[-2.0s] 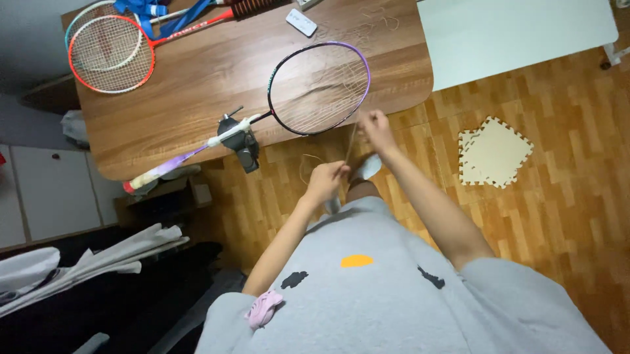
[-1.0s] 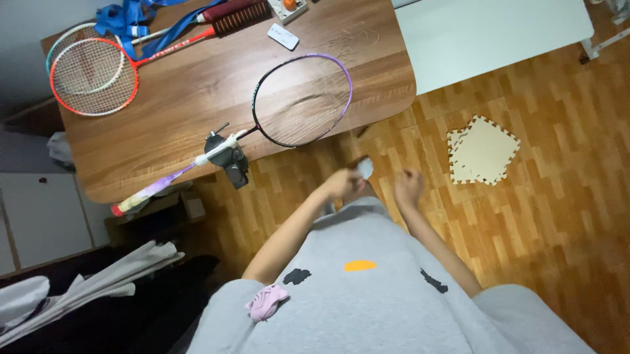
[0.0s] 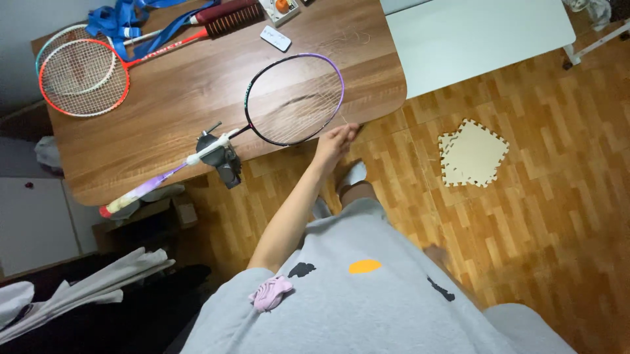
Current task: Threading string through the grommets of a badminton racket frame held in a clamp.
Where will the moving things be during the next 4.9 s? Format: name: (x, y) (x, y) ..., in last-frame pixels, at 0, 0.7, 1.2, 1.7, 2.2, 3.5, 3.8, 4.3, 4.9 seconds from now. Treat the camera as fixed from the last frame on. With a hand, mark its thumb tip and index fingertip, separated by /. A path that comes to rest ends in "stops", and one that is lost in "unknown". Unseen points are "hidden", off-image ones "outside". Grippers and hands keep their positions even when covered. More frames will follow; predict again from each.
thin pale racket string: (343, 126) (330, 153) (338, 149) (345, 136) (342, 144) (333, 136) (335, 131) (339, 124) (346, 122)
left hand: (346, 132)/(352, 130) (290, 196)/(284, 197) (330, 198)/(330, 197) (351, 132)/(355, 134) (330, 205)/(327, 201) (332, 144)/(330, 118) (338, 142)/(334, 116) (331, 123)/(331, 121) (341, 115)/(337, 118)
right hand: (406, 200)/(407, 197) (364, 168)/(363, 172) (349, 150)/(352, 135) (392, 181)/(387, 182) (357, 144)/(352, 143) (338, 135)/(338, 133) (340, 131)/(338, 128) (345, 125)/(345, 124) (348, 122)/(351, 120)

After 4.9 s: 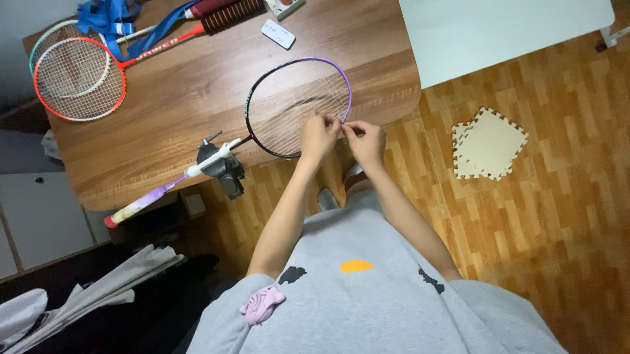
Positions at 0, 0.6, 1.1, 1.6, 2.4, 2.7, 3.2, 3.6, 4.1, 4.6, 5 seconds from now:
thin pale racket string: (342, 125) (312, 105) (298, 94) (296, 95) (290, 91) (281, 87) (284, 86) (285, 89) (288, 91) stops
left hand: (336, 118)/(333, 121) (305, 105)/(303, 103) (288, 92)/(294, 84) (294, 86)/(303, 84) (292, 79)/(292, 85) (282, 79)/(279, 79) (281, 82)/(278, 83) (283, 81)/(291, 77) (286, 81)/(296, 79) (287, 80)/(297, 78) (296, 76)/(299, 82)
right hand: (344, 125)/(347, 123) (318, 111)/(319, 106) (301, 99)/(306, 101) (298, 96)/(303, 101) (289, 93)/(294, 97) (282, 94)/(287, 94) (285, 90)/(288, 89) (286, 90)/(293, 93) stops

